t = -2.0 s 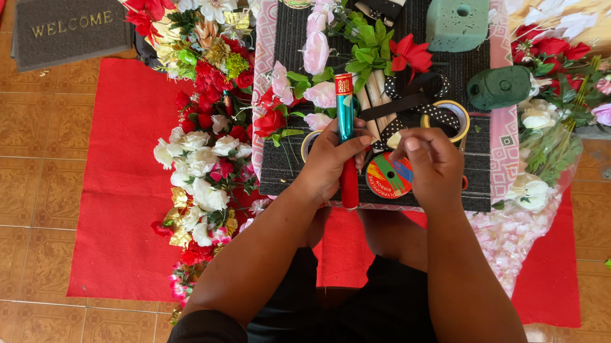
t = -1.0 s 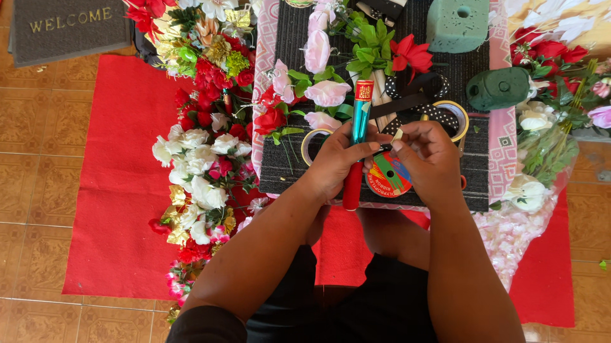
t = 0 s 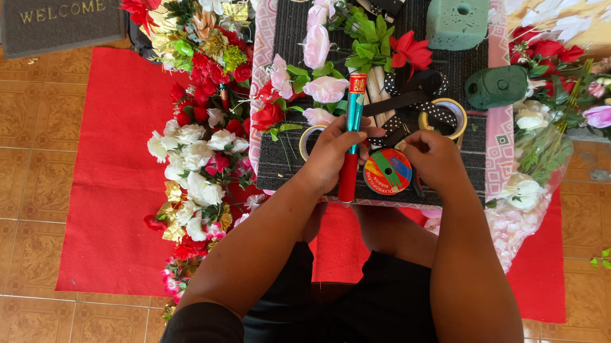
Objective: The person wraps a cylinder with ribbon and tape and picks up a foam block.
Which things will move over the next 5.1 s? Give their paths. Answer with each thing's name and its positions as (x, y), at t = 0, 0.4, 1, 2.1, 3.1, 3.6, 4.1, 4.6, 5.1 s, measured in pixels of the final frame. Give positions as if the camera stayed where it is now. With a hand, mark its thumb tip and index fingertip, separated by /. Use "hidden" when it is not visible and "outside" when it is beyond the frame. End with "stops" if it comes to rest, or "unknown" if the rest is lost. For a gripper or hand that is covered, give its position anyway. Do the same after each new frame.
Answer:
teal and red ribbon-wrapped cylinder: (352, 137) (353, 139) (355, 140) (384, 143) (382, 135) (401, 126) (404, 119) (406, 124) (418, 152)
left hand: (363, 135)/(368, 123) (366, 137)/(371, 124) (365, 139)/(372, 125) (382, 147)/(389, 163) (378, 136)/(390, 142) (390, 163)/(390, 151) (389, 164)/(392, 148) (391, 169)/(397, 153) (387, 182)/(385, 163)
right hand: (402, 146)/(404, 145) (405, 153)/(403, 151) (403, 146)/(410, 142) (407, 123)/(390, 106) (386, 135)/(378, 108) (412, 125)/(383, 130) (397, 131)/(374, 125) (422, 132)/(381, 128) (443, 119)/(431, 127)

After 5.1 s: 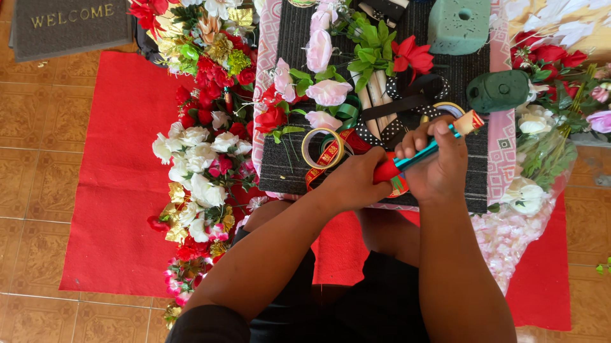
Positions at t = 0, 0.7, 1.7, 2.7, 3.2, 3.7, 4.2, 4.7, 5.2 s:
teal and red ribbon-wrapped cylinder: (418, 155) (412, 156) (399, 165) (381, 167) (371, 169) (370, 175) (370, 175) (388, 166) (390, 163)
left hand: (388, 184)/(386, 166) (394, 187)/(394, 173) (394, 162)/(406, 174) (380, 153)/(397, 160) (373, 142)/(387, 153) (373, 144)/(388, 160) (374, 141)/(388, 158) (392, 157)/(402, 161) (395, 170)/(400, 160)
right hand: (443, 123)/(431, 131) (451, 130)/(428, 114) (431, 131)/(437, 101) (397, 146)/(415, 106) (388, 148)/(399, 113) (403, 136)/(395, 114) (385, 143)/(397, 114) (419, 131)/(434, 108) (419, 134)/(412, 112)

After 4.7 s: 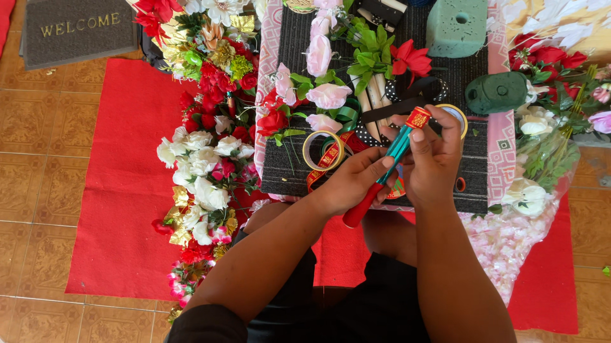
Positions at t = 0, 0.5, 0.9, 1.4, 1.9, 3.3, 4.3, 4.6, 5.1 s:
teal and red ribbon-wrapped cylinder: (388, 167) (390, 164) (394, 162) (387, 160) (391, 160) (387, 151) (388, 156) (386, 161) (359, 135)
left hand: (391, 158)/(401, 162) (394, 170)/(399, 162) (395, 176)/(394, 167) (392, 173)/(390, 159) (389, 173)/(390, 161) (388, 166)/(384, 148) (383, 157)/(388, 147) (385, 160)/(389, 145) (357, 132)/(359, 122)
right hand: (418, 132)/(432, 110) (418, 135)/(410, 114) (432, 139)/(421, 114) (419, 145)/(415, 122) (430, 139)/(416, 110) (403, 138)/(396, 121) (409, 137)/(397, 113) (408, 137)/(396, 112) (383, 141)/(367, 135)

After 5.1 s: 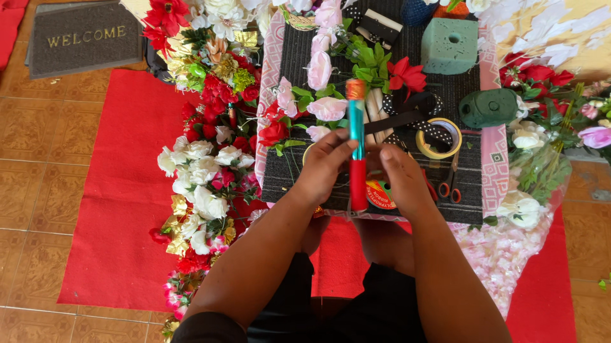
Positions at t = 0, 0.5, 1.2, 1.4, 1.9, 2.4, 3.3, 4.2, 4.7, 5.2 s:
teal and red ribbon-wrapped cylinder: (357, 146) (343, 147) (341, 127) (342, 133) (351, 137) (357, 133) (354, 126) (367, 150) (362, 157) (361, 159)
light green square foam block: (450, 46) (450, 46) (450, 46) (450, 46) (450, 46) (446, 35) (435, 50) (431, 100) (424, 108) (420, 111)
left hand: (355, 143)/(357, 134) (329, 119)/(332, 96) (351, 145)/(354, 137) (351, 141)/(351, 149) (359, 150)/(355, 158) (359, 150)/(360, 145) (355, 139)/(359, 145) (357, 159)/(357, 175) stops
right hand: (381, 152)/(365, 146) (348, 184)/(348, 170) (390, 148)/(388, 143) (415, 136)/(412, 133) (440, 83)/(453, 64) (423, 54)/(455, 36) (453, 63)/(463, 54) (485, 115)/(462, 93) (471, 120)/(450, 103) (461, 123)/(444, 105)

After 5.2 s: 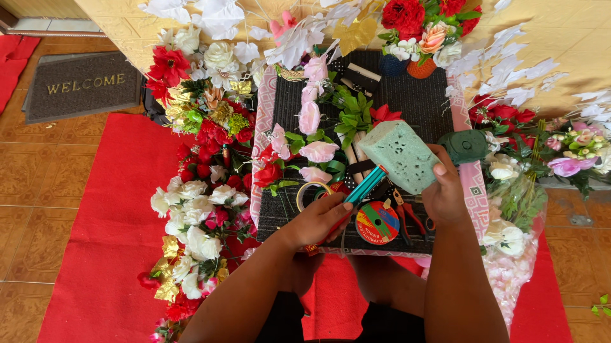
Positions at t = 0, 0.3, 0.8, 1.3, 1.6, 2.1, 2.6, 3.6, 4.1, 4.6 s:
teal and red ribbon-wrapped cylinder: (351, 199) (351, 199) (350, 201) (350, 195) (350, 193) (350, 203) (349, 185) (362, 195) (371, 204) (369, 204)
light green square foam block: (401, 156) (398, 156) (386, 165) (364, 177) (372, 170) (403, 155) (426, 144) (398, 148) stops
left hand: (349, 204)/(351, 219) (347, 203)/(347, 219) (349, 199)/(351, 214) (347, 194)/(353, 204) (348, 197)/(353, 207) (347, 207)/(348, 217) (346, 199)/(352, 195) (361, 211)/(367, 209) (366, 225)/(371, 224) (365, 225)/(370, 222)
right hand: (438, 166)/(422, 149) (434, 165)/(419, 150) (421, 172)/(404, 150) (398, 186)/(389, 144) (406, 177)/(400, 134) (442, 161)/(429, 131) (478, 151)/(444, 133) (347, 195)/(362, 149) (394, 170)/(387, 151) (410, 158)/(390, 145)

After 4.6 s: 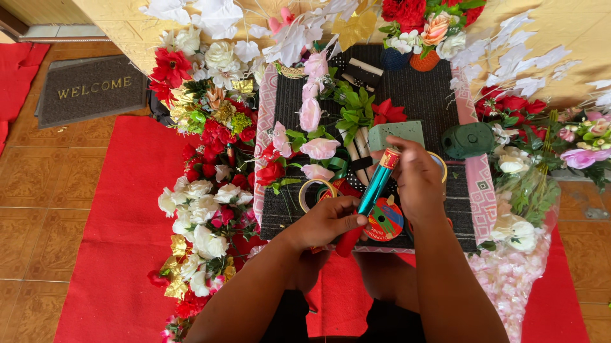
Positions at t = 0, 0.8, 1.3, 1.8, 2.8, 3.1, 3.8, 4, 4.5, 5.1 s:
teal and red ribbon-wrapped cylinder: (369, 201) (368, 201) (365, 196) (370, 198) (358, 191) (360, 191) (358, 188) (358, 188) (348, 208) (341, 205)
left hand: (366, 222)/(371, 219) (367, 228)/(362, 210) (364, 222)/(361, 208) (364, 216)/(371, 214) (357, 209)/(358, 202) (359, 207)/(364, 204) (356, 200)/(351, 196) (350, 195)/(350, 194) (334, 183)/(351, 182) (338, 169)/(355, 173)
right hand: (409, 153)/(390, 140) (386, 159)/(384, 143) (409, 149)/(401, 147) (414, 151)/(393, 146) (397, 155)/(400, 131) (357, 179)/(364, 160) (375, 162)/(371, 158) (387, 156)/(380, 147) (356, 184)/(349, 162) (348, 167)/(326, 162)

